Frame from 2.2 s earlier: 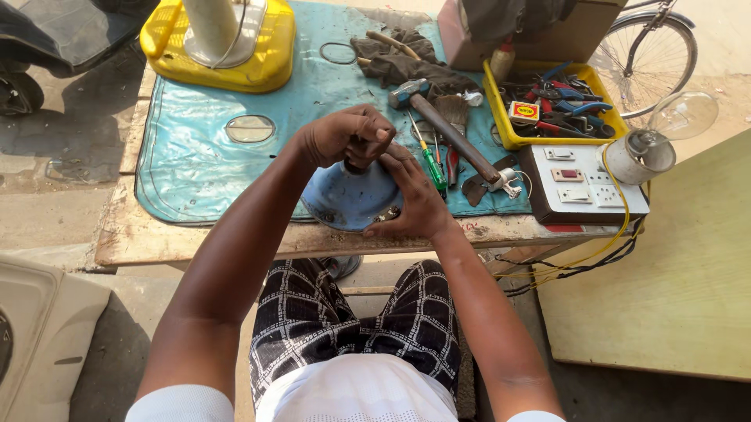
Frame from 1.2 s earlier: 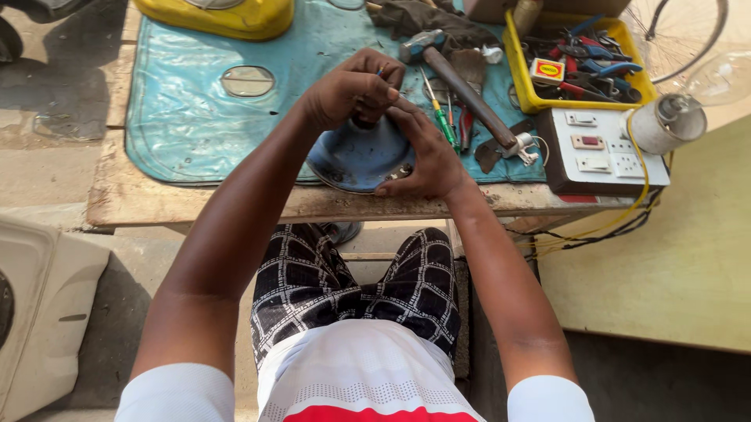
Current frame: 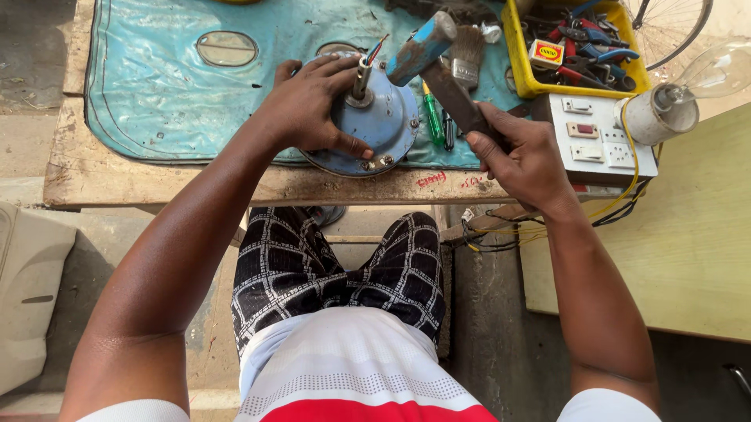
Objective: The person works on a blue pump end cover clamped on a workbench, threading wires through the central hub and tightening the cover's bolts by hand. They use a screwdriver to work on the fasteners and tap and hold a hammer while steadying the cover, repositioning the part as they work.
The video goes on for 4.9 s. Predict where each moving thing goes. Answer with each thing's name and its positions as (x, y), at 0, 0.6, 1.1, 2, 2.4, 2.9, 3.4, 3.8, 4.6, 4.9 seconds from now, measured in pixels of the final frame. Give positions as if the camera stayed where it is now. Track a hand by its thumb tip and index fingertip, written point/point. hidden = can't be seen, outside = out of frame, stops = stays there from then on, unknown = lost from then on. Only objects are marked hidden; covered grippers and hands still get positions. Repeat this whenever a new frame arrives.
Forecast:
round blue motor cover with shaft and wires: (360, 118) (359, 114) (357, 112) (353, 114) (346, 113) (346, 116) (356, 118) (355, 112) (362, 117) (363, 118)
blue-headed hammer with wooden handle: (459, 103) (463, 101) (492, 90) (453, 75) (465, 82) (465, 82) (465, 82) (448, 71) (457, 228) (483, 227)
left hand: (364, 164)/(364, 83) (366, 163)/(365, 75) (370, 147)/(367, 82) (381, 65)/(352, 63) (411, 36)/(377, 62) outside/(383, 39) (400, 41)/(368, 68) (382, 67)/(361, 58) (376, 69)/(368, 57) (379, 69)/(374, 60)
right hand: (471, 136)/(471, 102) (473, 138)/(475, 97) (488, 124)/(499, 87) (438, 101)/(451, 85) (332, 179)/(390, 99) (340, 179)/(387, 94) (323, 174)/(389, 101) (449, 90)/(466, 64) (445, 235)/(432, 240) (462, 222)/(443, 229)

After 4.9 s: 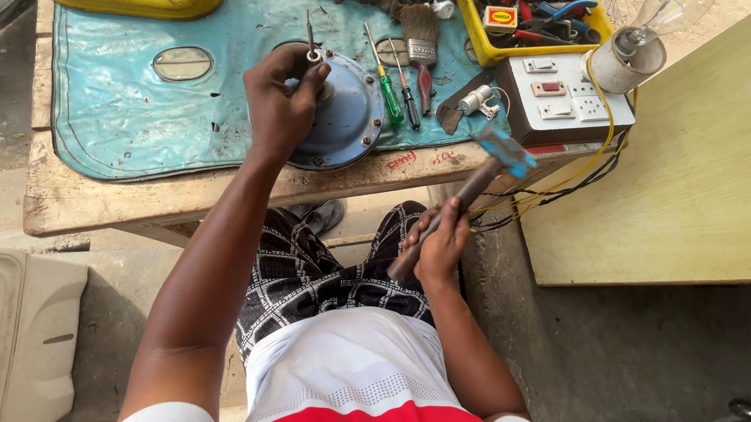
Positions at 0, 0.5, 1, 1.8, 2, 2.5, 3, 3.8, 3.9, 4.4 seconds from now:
blue-headed hammer with wooden handle: (461, 202) (442, 202) (459, 209) (435, 206) (434, 208) (437, 210) (423, 216) (446, 218) (444, 214) (485, 213)
left hand: (328, 60)/(321, 51) (324, 63)/(331, 48) (323, 73)/(327, 65) (306, 56)/(308, 50) (314, 68)/(315, 54) (317, 79)/(318, 81) (320, 66)/(288, 72) (320, 72)/(304, 68) (325, 70)/(305, 66) (320, 96)/(318, 86)
right hand: (443, 202)/(427, 212) (426, 214)/(419, 221) (454, 213)/(440, 221) (423, 218)/(416, 229) (420, 220)/(414, 228) (429, 220)/(420, 228) (406, 227)/(402, 229) (434, 227)/(424, 239) (430, 224)/(422, 235) (467, 216)/(451, 223)

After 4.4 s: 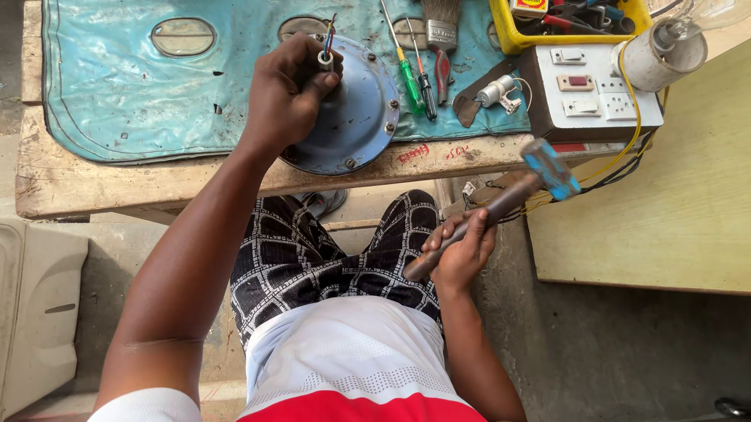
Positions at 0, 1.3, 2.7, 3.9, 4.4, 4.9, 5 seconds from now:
round blue motor cover with shaft and wires: (333, 108) (310, 105) (310, 105) (311, 98) (316, 95) (319, 105) (318, 106)
blue-headed hammer with wooden handle: (496, 209) (411, 52) stops
left hand: (331, 77)/(329, 67) (374, 36)/(333, 61) (360, 34)/(324, 58) (350, 0)/(340, 35) (366, 13)/(345, 34) (377, 49)/(341, 56) (366, 50)/(329, 55)
right hand: (478, 211)/(460, 217) (316, 176)/(353, 76) (312, 176)/(345, 74) (314, 170)/(345, 72) (320, 164)/(346, 70) (328, 166)/(349, 71) (328, 165)/(348, 70)

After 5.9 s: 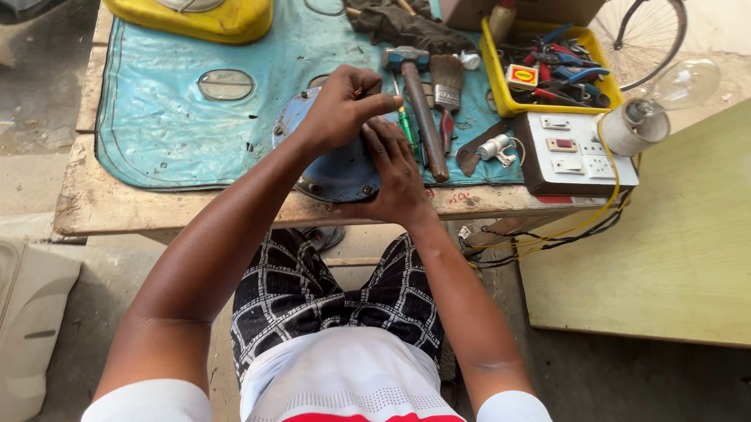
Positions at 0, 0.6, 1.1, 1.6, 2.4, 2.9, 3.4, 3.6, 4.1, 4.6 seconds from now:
left hand: (400, 99)/(358, 108) (400, 91)/(364, 104) (365, 183)/(336, 95) (368, 196)/(342, 109) (372, 195)/(344, 105) (368, 177)/(341, 100) (358, 116)/(349, 105) (348, 117)/(349, 101) (344, 121)/(351, 108) (368, 110)/(339, 97)
right hand: (334, 206)/(365, 124) (331, 205)/(363, 122) (354, 89)/(352, 74) (332, 96)/(345, 108) (336, 88)/(347, 105) (404, 135)/(413, 100) (365, 207)/(400, 166) (368, 202)/(397, 162) (371, 201)/(398, 139) (378, 189)/(397, 134)

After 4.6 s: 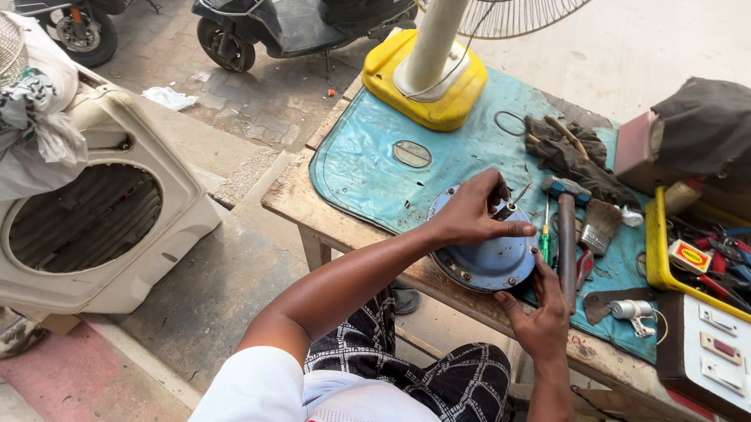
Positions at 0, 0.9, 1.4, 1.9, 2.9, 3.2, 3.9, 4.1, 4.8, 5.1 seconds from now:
blue-headed hammer with wooden handle: (567, 243) (567, 243) (584, 240) (580, 336) (597, 363) (599, 364) (552, 353) (559, 347) (572, 350) (557, 362)
left hand: (523, 223)/(501, 202) (518, 220)/(518, 201) (518, 222)/(519, 214) (507, 223)/(503, 214) (506, 216)/(503, 210) (506, 216)/(484, 196) (500, 224)/(506, 215) (501, 224)/(500, 218) (511, 222)/(491, 214) (497, 226)/(511, 215)
right hand: (496, 292)/(537, 254) (525, 286)/(550, 258) (573, 254)/(585, 250) (563, 364)/(583, 335) (568, 393)/(594, 365) (568, 396)/(592, 370) (533, 380)/(562, 356) (538, 375)/(568, 351) (543, 382)/(570, 357) (533, 393)/(560, 367)

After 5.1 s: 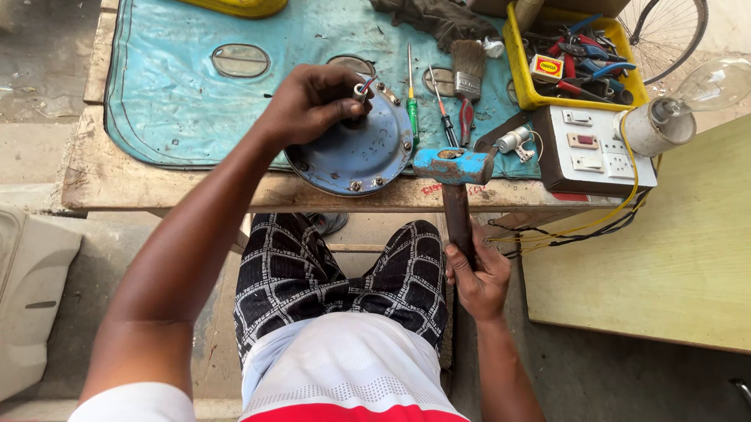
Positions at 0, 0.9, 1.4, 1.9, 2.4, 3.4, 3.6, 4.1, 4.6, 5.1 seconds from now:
blue-headed hammer with wooden handle: (458, 216) (423, 224) (467, 228) (457, 231) (450, 226) (442, 227) (442, 227) (444, 229) (437, 226) (459, 231)
left hand: (362, 109)/(371, 90) (365, 120)/(367, 104) (361, 112)/(354, 106) (350, 104)/(355, 88) (367, 114)/(346, 103) (380, 116)/(341, 103) (355, 104)/(367, 91) (361, 119)/(347, 109) (353, 110)/(370, 84) (359, 116)/(358, 105)
right hand: (449, 249)/(464, 217) (431, 249)/(449, 216) (454, 256)/(474, 224) (447, 255)/(467, 224) (442, 255)/(460, 224) (436, 254)/(455, 222) (435, 255)/(455, 223) (437, 253)/(458, 222) (432, 253)/(452, 220) (438, 247)/(458, 216)

